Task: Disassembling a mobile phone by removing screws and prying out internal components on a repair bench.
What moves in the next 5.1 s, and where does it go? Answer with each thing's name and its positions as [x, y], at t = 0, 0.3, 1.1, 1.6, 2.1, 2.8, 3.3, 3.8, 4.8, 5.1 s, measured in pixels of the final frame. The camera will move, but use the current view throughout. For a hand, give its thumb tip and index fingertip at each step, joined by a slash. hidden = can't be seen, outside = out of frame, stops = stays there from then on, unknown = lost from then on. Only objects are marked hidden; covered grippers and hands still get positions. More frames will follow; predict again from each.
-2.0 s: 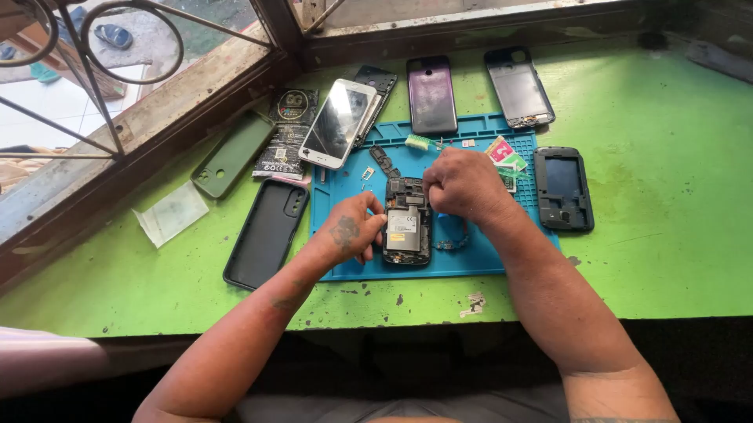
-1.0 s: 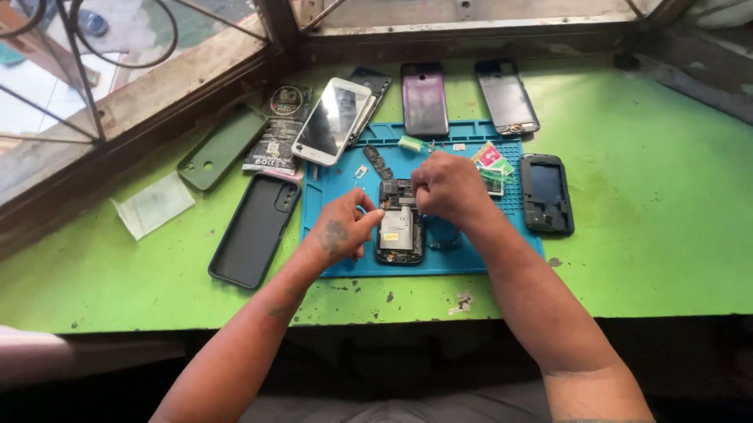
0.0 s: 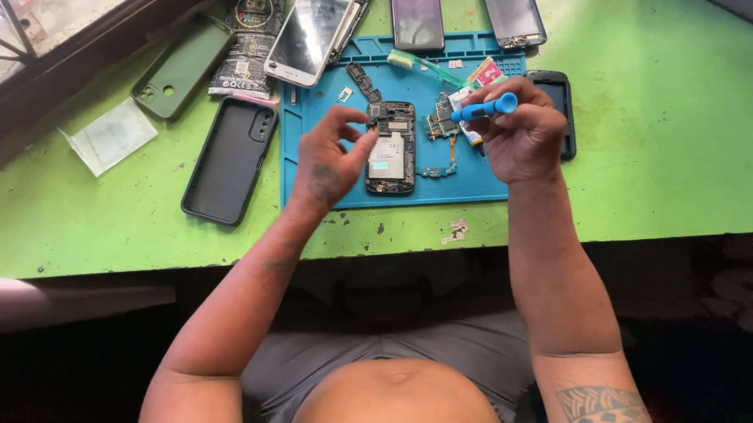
blue precision screwdriver: [480, 110] [479, 95] [478, 71] [492, 80] [549, 94] [515, 98] [513, 96] [511, 97] stops
left hand: [375, 135]/[367, 125] [437, 129]/[434, 104] [424, 108]/[415, 112] [428, 112]/[427, 114] [414, 106]/[399, 118] [412, 104]/[407, 112] [404, 99]/[399, 106] [394, 94]/[393, 100] [423, 125]/[419, 111] [423, 126]/[418, 110]
right hand: [502, 120]/[490, 100] [505, 109]/[490, 65] [473, 66]/[477, 40] [488, 70]/[495, 54] [548, 84]/[578, 50] [529, 89]/[532, 68] [525, 86]/[528, 60] [521, 86]/[528, 57] [516, 90]/[523, 60] [514, 90]/[519, 61]

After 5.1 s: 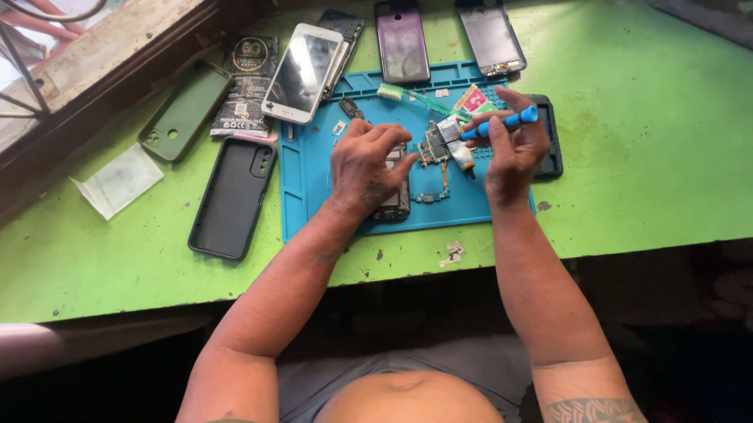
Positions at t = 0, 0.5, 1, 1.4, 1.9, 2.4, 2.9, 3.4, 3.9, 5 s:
phone motherboard: [433, 146] [433, 146] [433, 146] [435, 147] [436, 145] [429, 144] [427, 142] [424, 143] [423, 142] [408, 145]
left hand: [414, 154]/[408, 140] [365, 124]/[376, 104] [429, 168]/[422, 143] [433, 172]/[426, 147] [430, 166]/[428, 143] [420, 165]/[430, 130] [413, 161]/[431, 116] [414, 161]/[428, 114] [411, 156]/[420, 112] [398, 147]/[412, 139]

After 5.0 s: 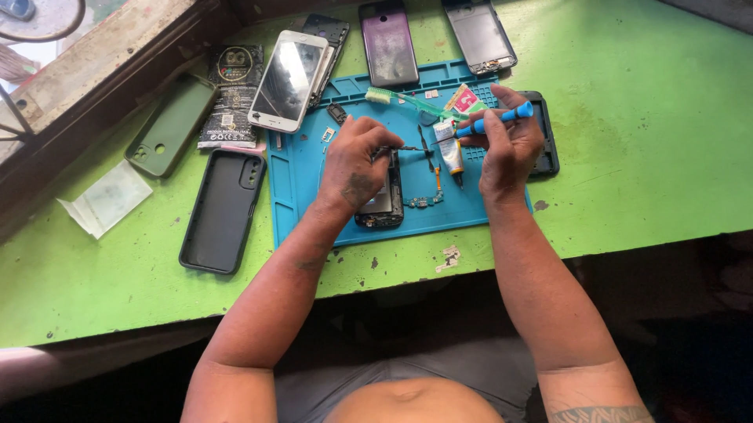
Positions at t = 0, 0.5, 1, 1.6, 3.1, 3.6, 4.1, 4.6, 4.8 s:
blue precision screwdriver: [484, 125] [482, 127] [478, 130] [472, 144] [492, 150] stops
phone motherboard: [398, 149] [394, 148] [389, 139] [383, 142] [380, 139] [374, 143] [377, 149] stops
left hand: [389, 150]/[402, 142] [393, 151]/[398, 152] [374, 147]/[380, 140] [371, 145]/[380, 140] [368, 151]/[381, 144] [347, 146]/[365, 118] [334, 125]/[346, 112] [349, 132]/[353, 121] [351, 137]/[356, 123]
right hand: [490, 111]/[496, 88] [488, 115]/[493, 91] [483, 114]/[528, 72] [468, 127]/[480, 86] [409, 129]/[403, 101] [391, 138]/[382, 103] [397, 143]/[386, 109] [393, 149]/[381, 116] [389, 149]/[379, 115]

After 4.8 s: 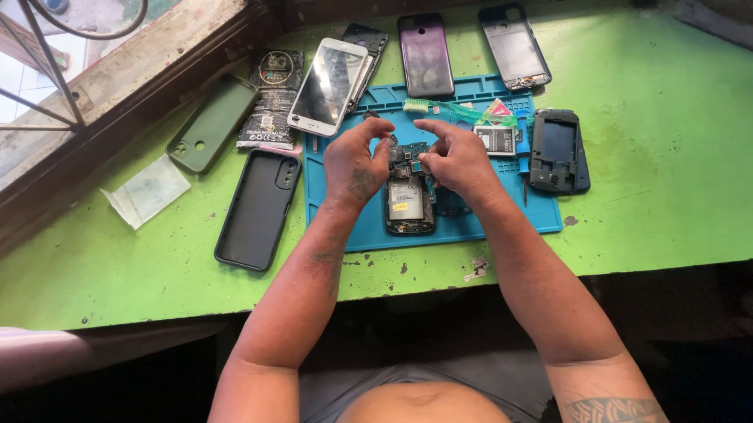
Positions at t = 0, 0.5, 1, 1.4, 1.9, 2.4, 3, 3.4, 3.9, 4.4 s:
left hand: [387, 143]/[394, 130] [386, 144]/[395, 130] [393, 147]/[396, 133] [396, 148]/[397, 134] [386, 157]/[392, 127] [386, 162]/[396, 117] [411, 174]/[410, 141] [414, 178]/[408, 155] [413, 174]/[410, 156] [412, 168]/[408, 158]
right hand: [422, 156]/[415, 123] [420, 159]/[411, 126] [428, 152]/[422, 134] [439, 147]/[434, 138] [450, 150]/[433, 117] [447, 150]/[438, 107] [449, 143]/[439, 105] [455, 133]/[453, 103] [450, 137]/[447, 106] [449, 140]/[439, 111]

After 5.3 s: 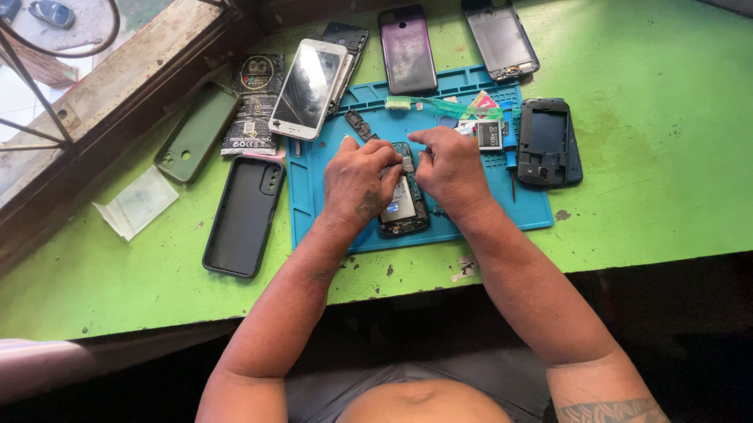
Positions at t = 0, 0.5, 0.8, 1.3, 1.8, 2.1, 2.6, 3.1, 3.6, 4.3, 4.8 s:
left hand: [402, 164]/[396, 163] [401, 165]/[397, 162] [398, 166]/[403, 145] [400, 165]/[403, 149] [401, 166]/[404, 151] [401, 164]/[405, 150] [400, 163]/[404, 154] [400, 162]/[400, 159] [406, 157]/[395, 161] [405, 159]/[394, 164] [404, 160]/[401, 156]
right hand: [425, 151]/[409, 135] [421, 149]/[411, 147] [422, 149]/[411, 150] [426, 150]/[412, 152] [426, 152]/[411, 153] [429, 150]/[411, 152] [433, 149]/[412, 152] [433, 148]/[412, 153] stops

